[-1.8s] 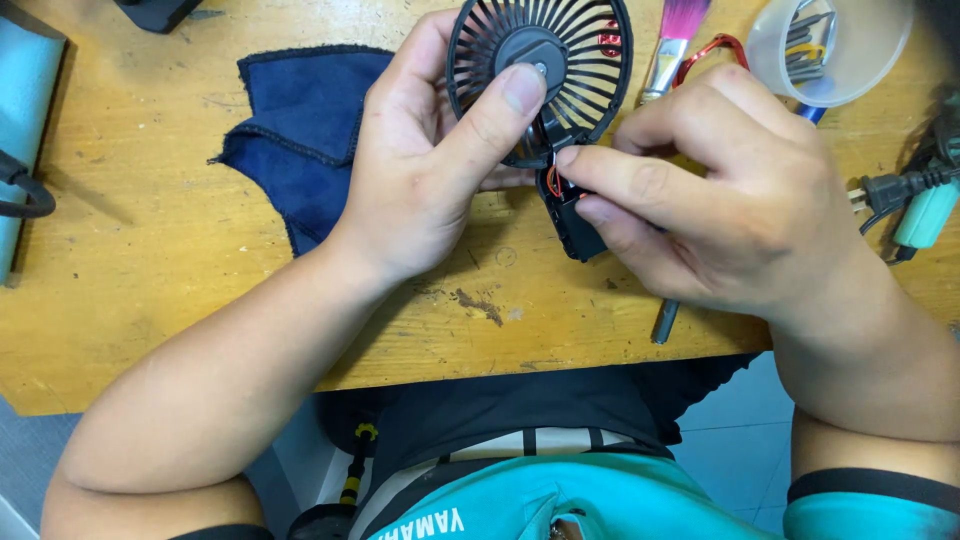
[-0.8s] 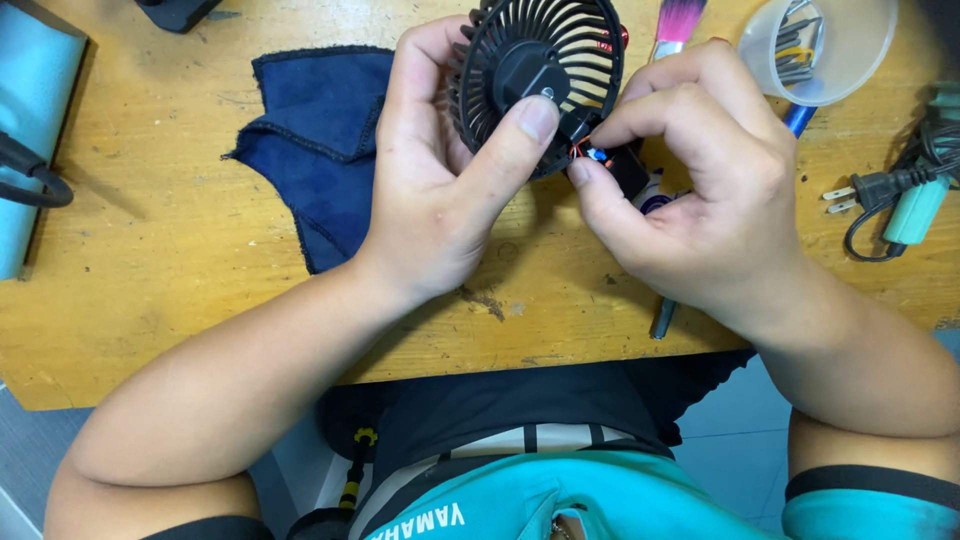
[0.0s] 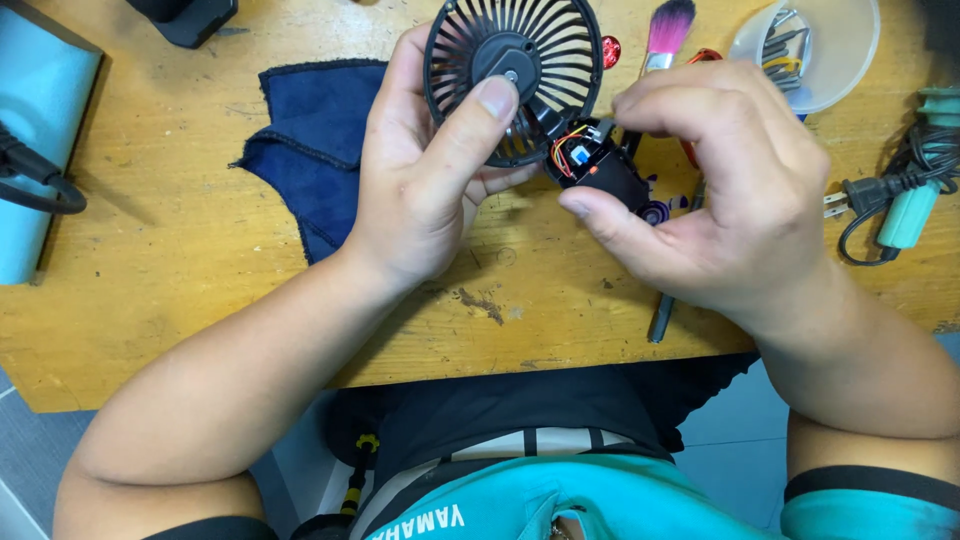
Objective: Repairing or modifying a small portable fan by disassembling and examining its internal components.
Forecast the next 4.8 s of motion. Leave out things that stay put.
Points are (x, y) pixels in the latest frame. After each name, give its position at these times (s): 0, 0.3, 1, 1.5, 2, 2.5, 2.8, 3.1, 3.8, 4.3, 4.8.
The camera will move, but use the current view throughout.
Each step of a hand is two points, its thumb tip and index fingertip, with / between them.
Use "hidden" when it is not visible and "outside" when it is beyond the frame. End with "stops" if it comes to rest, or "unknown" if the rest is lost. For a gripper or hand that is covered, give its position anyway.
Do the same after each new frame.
black portable fan with open handle: (533, 102) (527, 100) (537, 113) (535, 124) (528, 126) (537, 128) (549, 133) (571, 150) (585, 157) (576, 160) (562, 170)
left hand: (495, 103)/(488, 32) (489, 100)/(481, 27) (517, 139)/(455, 5) (544, 165)/(464, 9) (541, 166)/(485, 19) (546, 168)/(506, 45) (541, 178)/(513, 33) (551, 202)/(553, 61) (548, 217)/(560, 51) (554, 207)/(566, 67) (572, 193)/(567, 95)
right hand: (566, 179)/(627, 111) (577, 171)/(623, 121) (605, 153)/(620, 124) (603, 178)/(616, 149) (595, 179)/(623, 158) (595, 191)/(631, 145) (629, 156)/(683, 63) (597, 178)/(626, 52) (606, 171)/(632, 75) (596, 178)/(630, 83) (576, 197)/(627, 99)

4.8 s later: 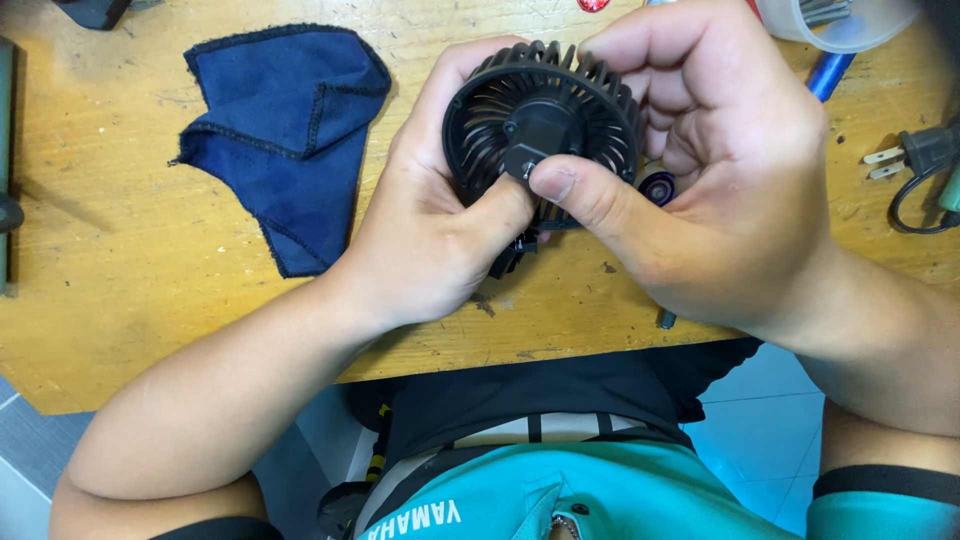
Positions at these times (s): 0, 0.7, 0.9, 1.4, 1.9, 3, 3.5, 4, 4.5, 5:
black portable fan with open handle: (534, 150) (556, 131) (550, 135) (558, 123) (482, 67) (496, 114) (492, 111) stops
left hand: (550, 176)/(536, 54) (508, 195)/(551, 51) (529, 195)/(544, 47) (515, 165)/(556, 43) (442, 50)/outside (453, 180)/(417, 138) (478, 193)/(482, 162) (477, 189)/(478, 163) (474, 199)/(489, 148) (480, 194)/(483, 158)
right hand: (551, 182)/(608, 56) (582, 144)/(621, 18) (576, 148)/(614, 24) (588, 135)/(599, 6) (599, 112)/(601, 71) (552, 170)/(568, 121) (548, 179)/(563, 124) (545, 180)/(560, 127) (543, 179)/(559, 134) (543, 178)/(560, 140)

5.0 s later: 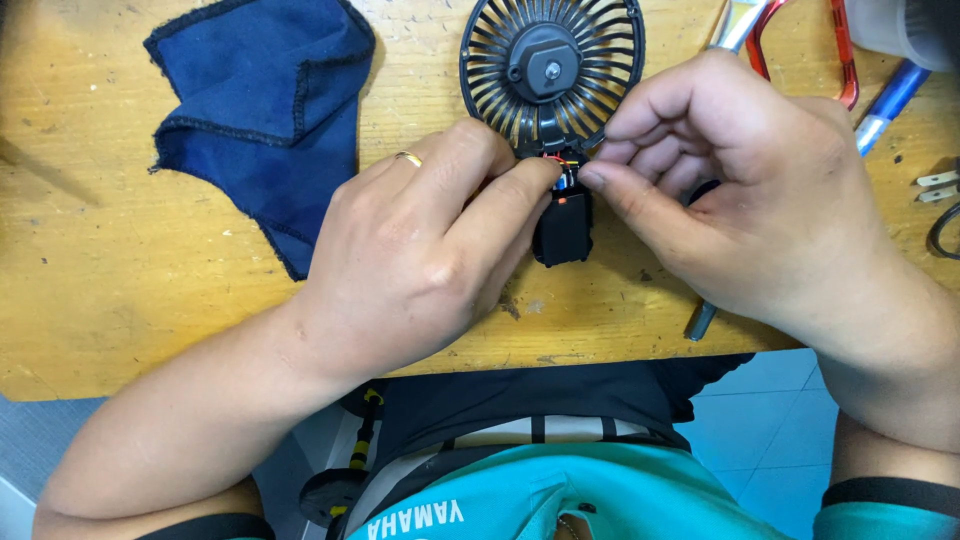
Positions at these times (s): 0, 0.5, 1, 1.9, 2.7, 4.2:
black portable fan with open handle: (552, 99) (552, 104) (552, 105) (556, 103) (548, 104) (617, 111)
left hand: (537, 191)/(549, 152) (542, 203)/(554, 172) (533, 222)/(551, 160) (536, 230)/(548, 159) (543, 232)/(542, 162) (522, 243)/(532, 105)
right hand: (599, 176)/(626, 137) (601, 178)/(620, 152) (609, 190)/(572, 177) (605, 181)/(623, 85) (593, 172)/(611, 84) (609, 200)/(582, 173)

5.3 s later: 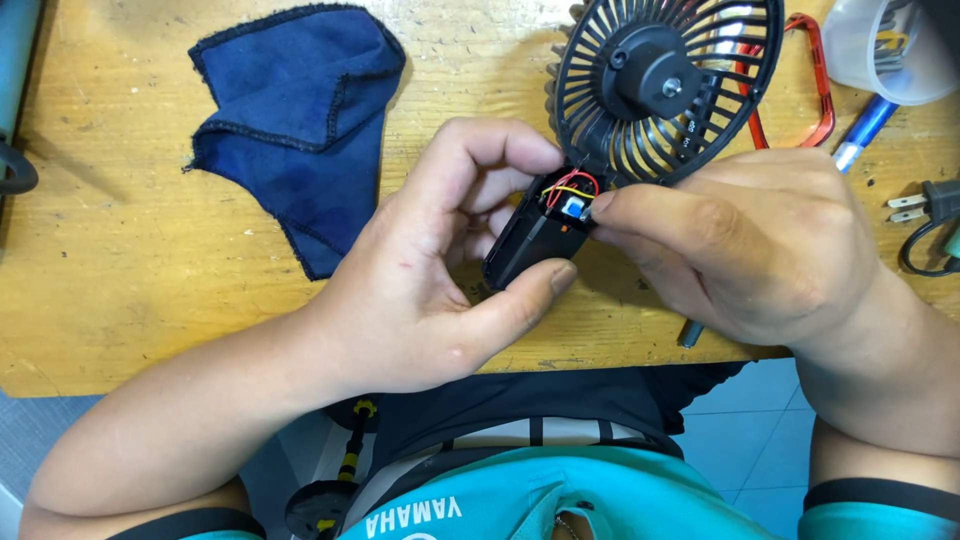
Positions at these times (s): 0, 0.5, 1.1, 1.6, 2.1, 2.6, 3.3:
black portable fan with open handle: (630, 114) (632, 118) (624, 110) (618, 128) (630, 103) (637, 132) (616, 132)
left hand: (555, 279)/(549, 164) (556, 282)/(554, 164) (553, 275)/(553, 154) (537, 236)/(562, 154) (535, 236)/(560, 141) (530, 221)/(561, 167) (521, 215)/(533, 169)
right hand: (613, 212)/(611, 201) (610, 227)/(629, 213) (623, 216)/(596, 202) (618, 210)/(590, 174) (620, 212)/(594, 171) (614, 244)/(578, 202) (597, 247)/(582, 223)

